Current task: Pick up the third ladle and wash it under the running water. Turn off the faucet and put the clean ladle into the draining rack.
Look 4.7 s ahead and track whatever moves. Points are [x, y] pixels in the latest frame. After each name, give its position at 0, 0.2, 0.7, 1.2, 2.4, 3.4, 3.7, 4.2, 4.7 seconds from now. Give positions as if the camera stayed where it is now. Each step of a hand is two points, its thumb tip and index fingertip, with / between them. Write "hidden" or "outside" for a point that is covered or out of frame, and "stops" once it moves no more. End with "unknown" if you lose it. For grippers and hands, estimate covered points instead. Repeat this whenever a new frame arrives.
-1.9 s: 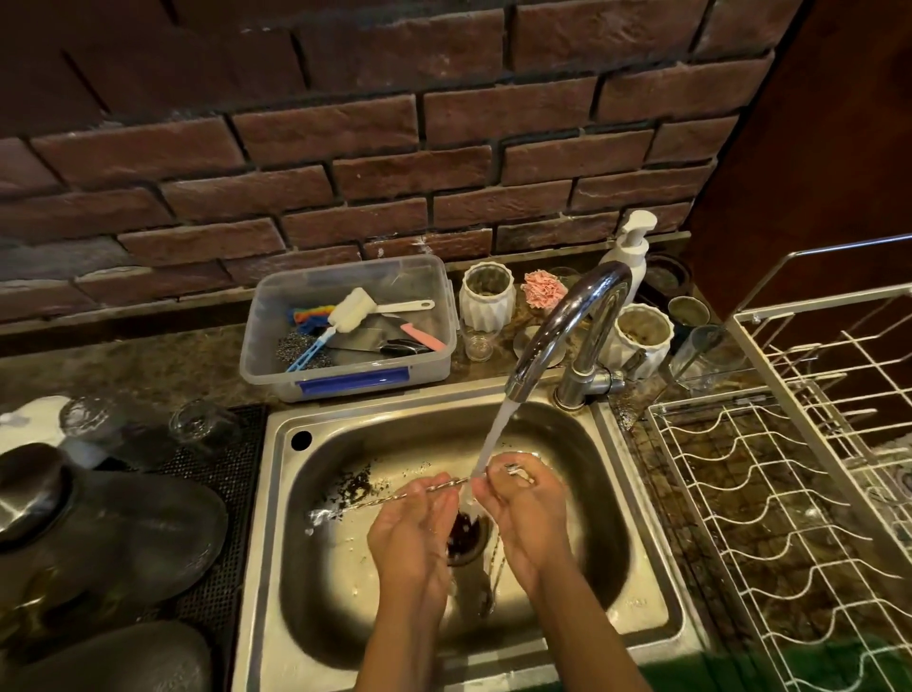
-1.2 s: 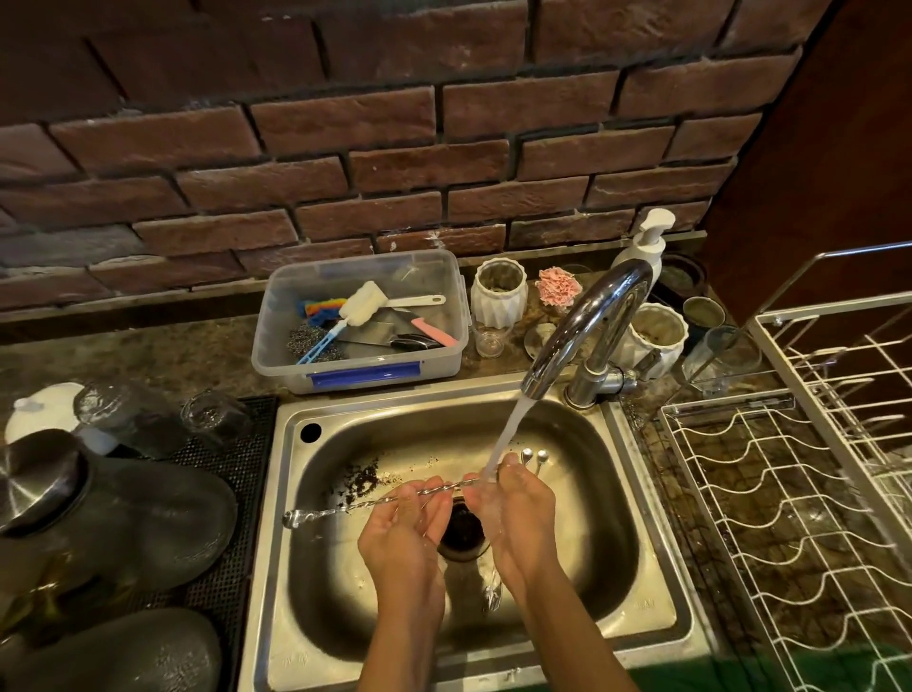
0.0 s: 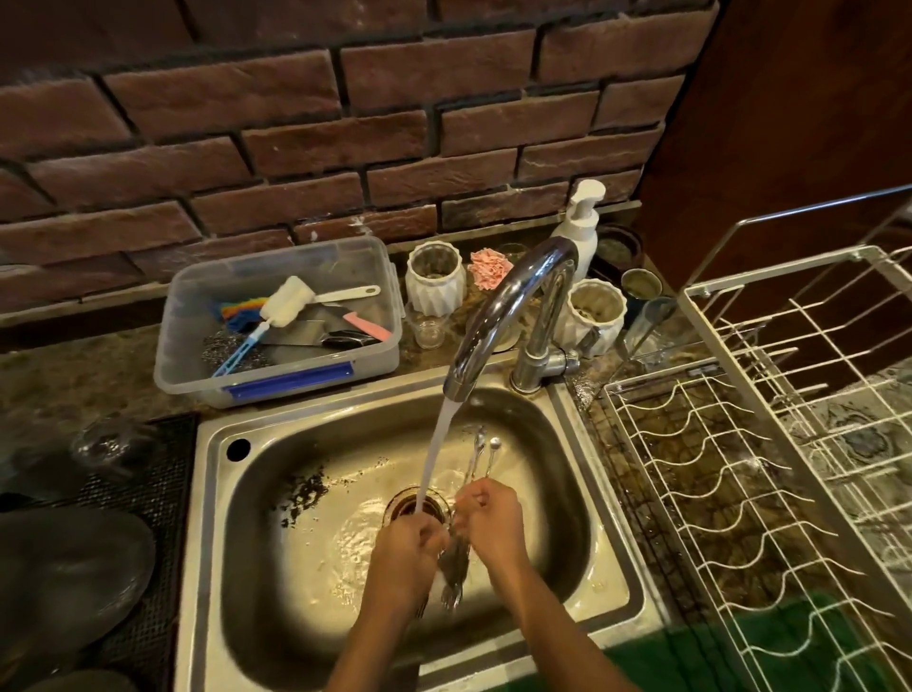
twisted metal bar spoon: [465, 511] [481, 525] [481, 525] [481, 525] [481, 525] [481, 525] [481, 525] [481, 518] [496, 505]
left hand: [442, 533]/[447, 544] [420, 570]/[433, 575] [403, 595]/[414, 582] [389, 634]/[394, 623] [427, 679]/[396, 628] stops
right hand: [470, 509]/[455, 510] [498, 500]/[487, 503] [493, 502]/[491, 506] [509, 509]/[506, 517] [601, 321]/[584, 324] [589, 331]/[580, 335] [516, 482]/[505, 482] [484, 509]/[484, 507] [498, 499]/[500, 504]

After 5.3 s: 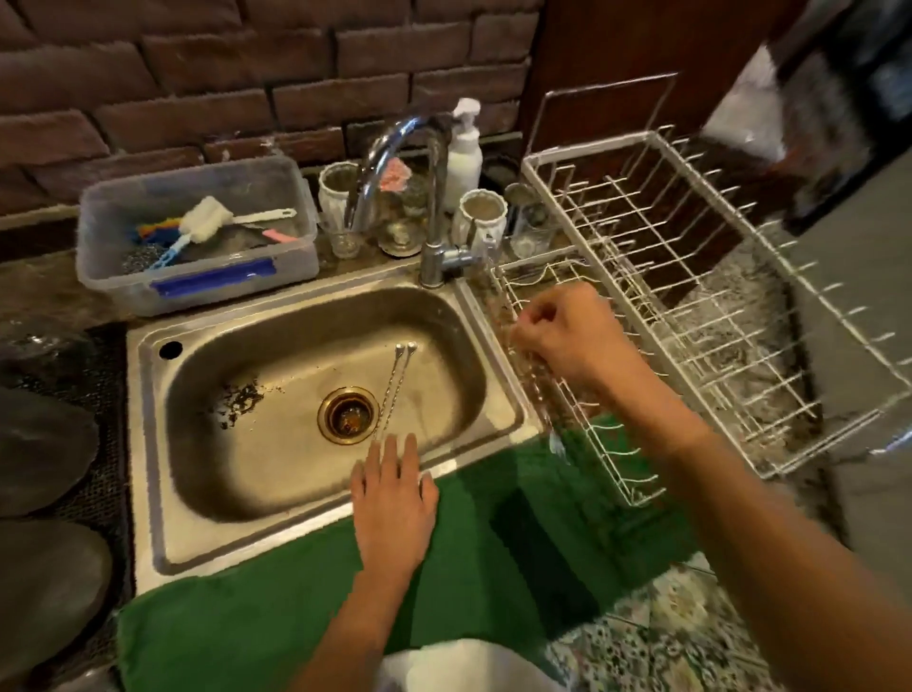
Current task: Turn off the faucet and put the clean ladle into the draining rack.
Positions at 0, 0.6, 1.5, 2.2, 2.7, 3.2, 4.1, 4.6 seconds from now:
twisted metal bar spoon: [536, 374] [721, 288] [685, 268] hidden hidden hidden [675, 279] [675, 279]
twisted metal bar spoon: [396, 392] [396, 392] [396, 392] [396, 392] [391, 398] [395, 364] [721, 254] [701, 294]
left hand: [424, 477]/[406, 448] [499, 468]/[471, 436] [493, 467]/[467, 437] [491, 462]/[470, 445] [496, 475]/[474, 461] [493, 461]/[470, 440] [498, 463]/[472, 433] [495, 469]/[470, 442]
right hand: [521, 326]/[519, 340] [700, 270]/[705, 279] [652, 224]/[663, 238] [411, 370]/[412, 371] [390, 399]/[395, 389] [397, 359]/[399, 354] [689, 224]/[696, 225] [674, 278]/[679, 285]

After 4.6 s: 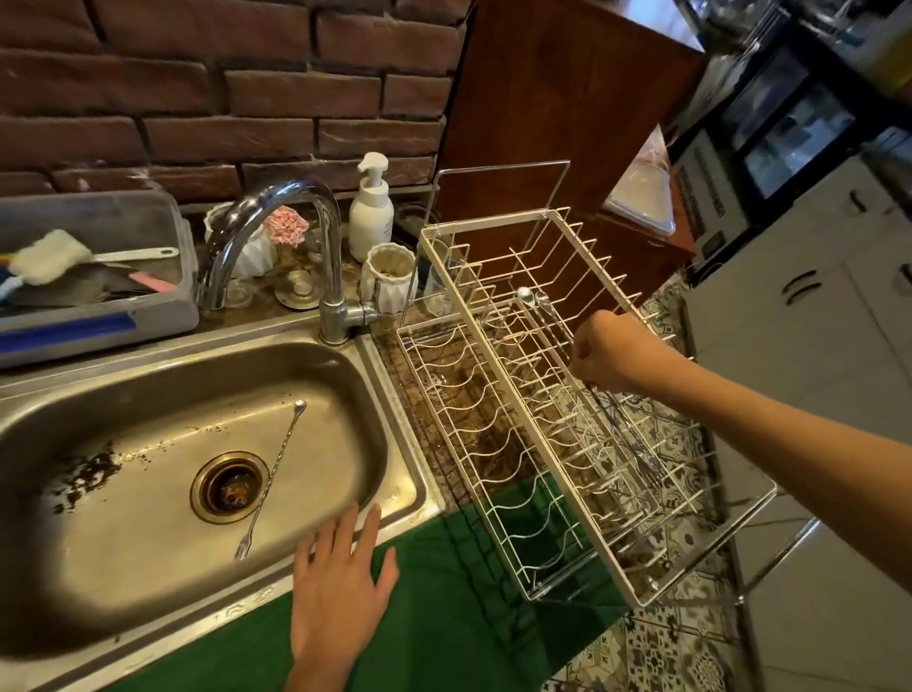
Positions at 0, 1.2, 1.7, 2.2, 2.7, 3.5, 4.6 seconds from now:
twisted metal bar spoon: [598, 388] hidden hidden hidden [577, 384] stops
twisted metal bar spoon: [272, 477] [272, 477] [268, 467] [280, 453] [341, 437] [584, 405] [610, 411]
left hand: [393, 558]/[370, 522] [390, 564]/[372, 544] [387, 547]/[377, 526] [396, 560]/[379, 524] [394, 546]/[378, 509] [393, 547]/[369, 510] [374, 534]/[354, 490]
right hand: [577, 360]/[581, 372] [277, 430]/[275, 427] [275, 451]/[278, 449] [277, 445]/[285, 432] [336, 392]/[336, 380] [561, 369]/[561, 371] [527, 340]/[527, 351]

